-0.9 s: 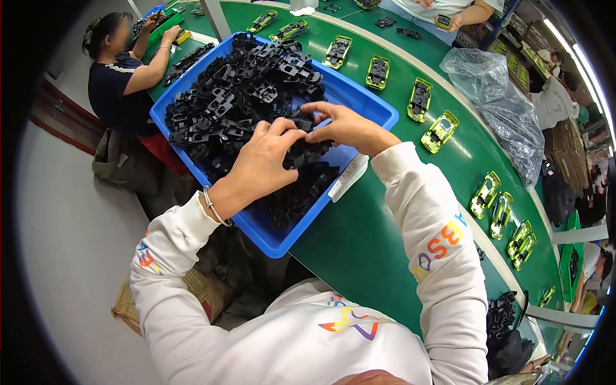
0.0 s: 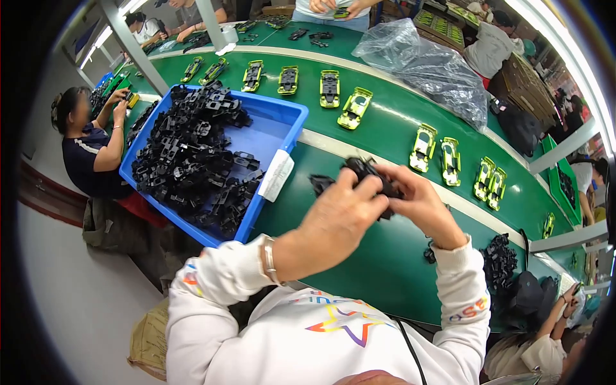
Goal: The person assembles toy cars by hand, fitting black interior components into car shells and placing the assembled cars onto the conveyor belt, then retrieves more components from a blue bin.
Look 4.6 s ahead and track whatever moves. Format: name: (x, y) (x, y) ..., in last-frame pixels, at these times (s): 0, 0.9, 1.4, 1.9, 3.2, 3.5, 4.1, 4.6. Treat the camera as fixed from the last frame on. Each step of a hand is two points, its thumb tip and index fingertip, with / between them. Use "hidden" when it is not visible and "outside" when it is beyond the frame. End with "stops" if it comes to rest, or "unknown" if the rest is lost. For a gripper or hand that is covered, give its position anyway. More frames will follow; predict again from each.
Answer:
bunch of black plastic interior components: (364, 183) (413, 216) stops
lime green toy car shell: (355, 108) (355, 108) (354, 102) (366, 121) (365, 173) (365, 175) stops
black plastic car interior piece: hidden hidden hidden hidden (427, 200) (423, 205) (407, 187) (417, 193)
left hand: (353, 219)/(380, 202) (369, 116)/(351, 91) (358, 117)/(339, 96) (372, 126)/(360, 115) (372, 183)/(363, 165) (376, 183)/(363, 164) (378, 182)/(361, 163) (378, 178)/(365, 166)
right hand: (383, 205)/(374, 168) (430, 237)/(435, 210) (434, 236)/(436, 221) (441, 232)/(445, 217) (441, 191)/(427, 185) (439, 179)/(416, 183) (406, 190)/(403, 172) (417, 181)/(414, 185)

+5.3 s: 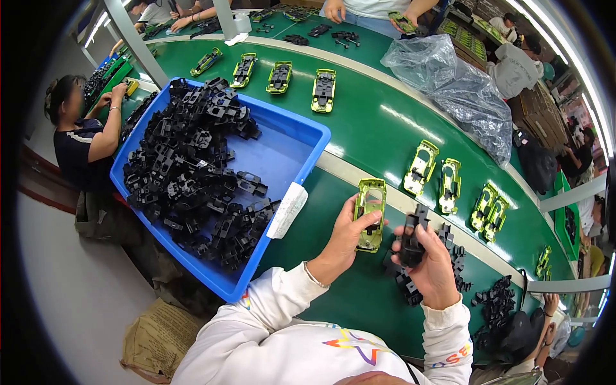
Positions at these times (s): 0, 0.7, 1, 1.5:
lime green toy car shell: (370, 215) (371, 214) (361, 207) (347, 201)
black plastic car interior piece: (414, 237) (412, 234) (399, 220) (373, 221)
left hand: (379, 213)/(372, 198) (370, 205)/(370, 193) (343, 191)/(360, 184) (351, 190)/(348, 178)
right hand: (421, 227)/(411, 222) (420, 233)/(408, 215) (393, 235)/(406, 202) (388, 232)/(378, 205)

